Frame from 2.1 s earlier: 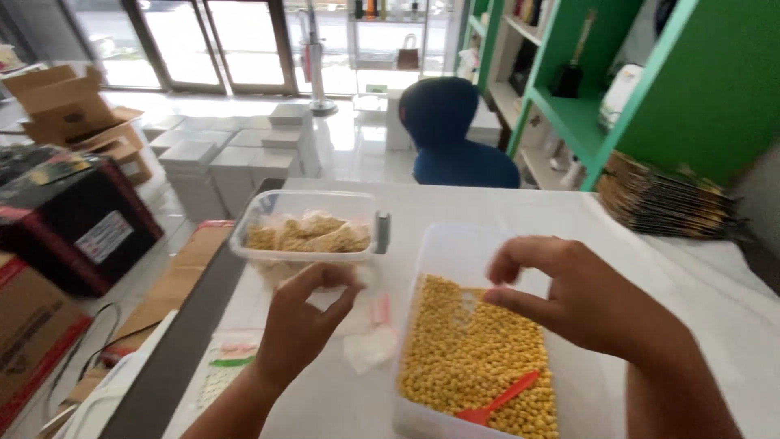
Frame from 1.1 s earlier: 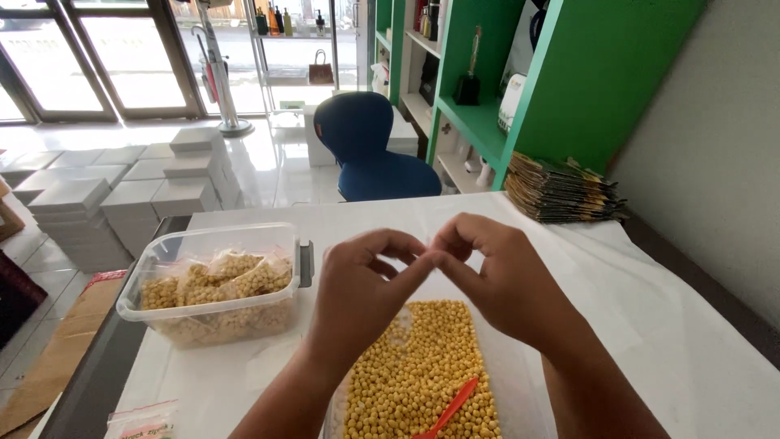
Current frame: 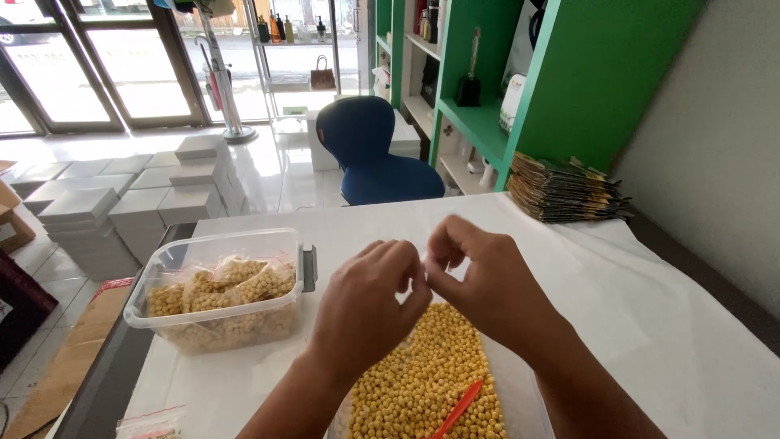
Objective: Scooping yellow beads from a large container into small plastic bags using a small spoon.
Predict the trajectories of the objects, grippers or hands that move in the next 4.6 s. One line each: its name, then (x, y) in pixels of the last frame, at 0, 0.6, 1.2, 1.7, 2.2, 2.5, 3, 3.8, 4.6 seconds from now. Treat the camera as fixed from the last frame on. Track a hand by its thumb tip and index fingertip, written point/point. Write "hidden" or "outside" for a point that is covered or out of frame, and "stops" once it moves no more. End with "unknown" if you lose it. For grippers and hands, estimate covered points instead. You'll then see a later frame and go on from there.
small red plastic spoon: (455, 415) (455, 415) (455, 415) (455, 415) (450, 428) (435, 431) (418, 406) (480, 289) (464, 271)
small clear plastic bag: (422, 271) (426, 276) (425, 282) (415, 280) (413, 285) (411, 285) (409, 283) (412, 298) (412, 298)
left hand: (418, 275)/(413, 281) (436, 290)/(433, 250) (440, 291)/(436, 273) (432, 291)/(419, 268) (432, 293)/(418, 274) (430, 293)/(417, 272) (428, 293)/(415, 266) (422, 306)/(420, 276) (425, 315)/(422, 285)
right hand: (425, 265)/(435, 268) (422, 261)/(438, 276) (416, 266)/(444, 271) (457, 290)/(459, 306) (452, 400)/(460, 408) (461, 416)/(475, 420) (429, 398)/(435, 405) (502, 277)/(507, 291) (478, 264)/(488, 272)

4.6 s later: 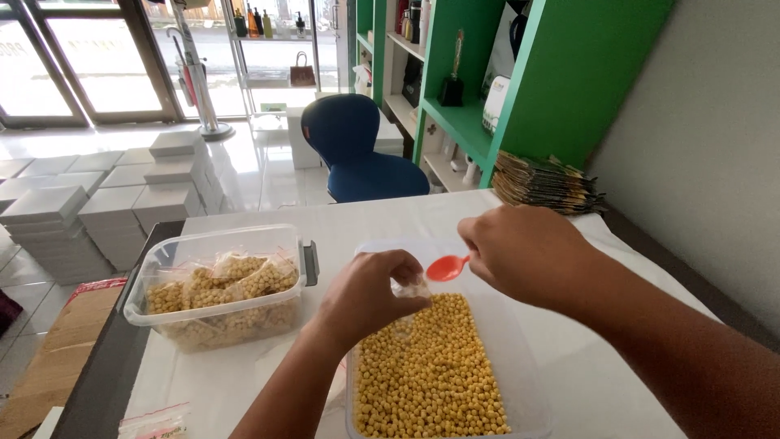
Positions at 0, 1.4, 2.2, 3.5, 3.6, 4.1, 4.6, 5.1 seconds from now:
small red plastic spoon: (463, 261) (478, 258) (474, 255) (471, 311) (481, 285) (460, 256) (460, 344) (457, 388)
left hand: (425, 304)/(421, 275) (426, 291)/(424, 261) (426, 293)/(422, 259) (429, 281)/(422, 258) (427, 284)/(423, 262) (427, 289)/(422, 261) (424, 280)/(415, 261) (422, 268)/(410, 242)
right hand: (476, 253)/(484, 262) (497, 255)/(494, 255) (494, 253)/(489, 257) (485, 299)/(489, 306) (496, 273)/(499, 285) (475, 251)/(479, 256) (473, 325)/(474, 335) (411, 271)/(419, 275)

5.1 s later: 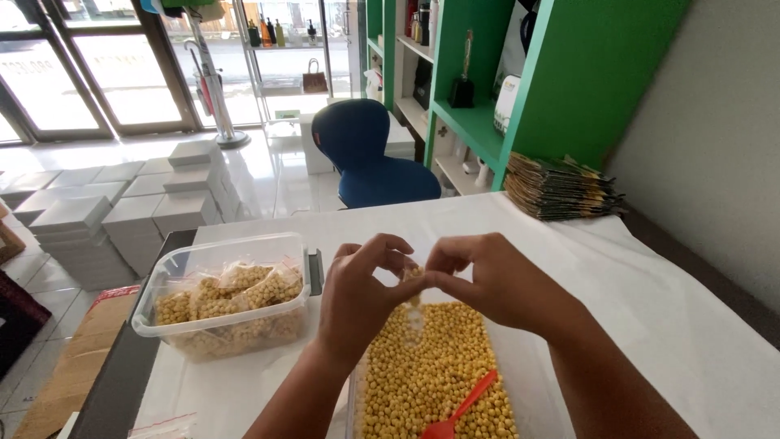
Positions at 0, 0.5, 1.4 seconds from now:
left hand: (428, 278)/(415, 251) (419, 256)/(417, 252) (412, 259)/(409, 258)
right hand: (417, 281)/(425, 285) (432, 258)/(431, 264) (435, 264)/(440, 272)

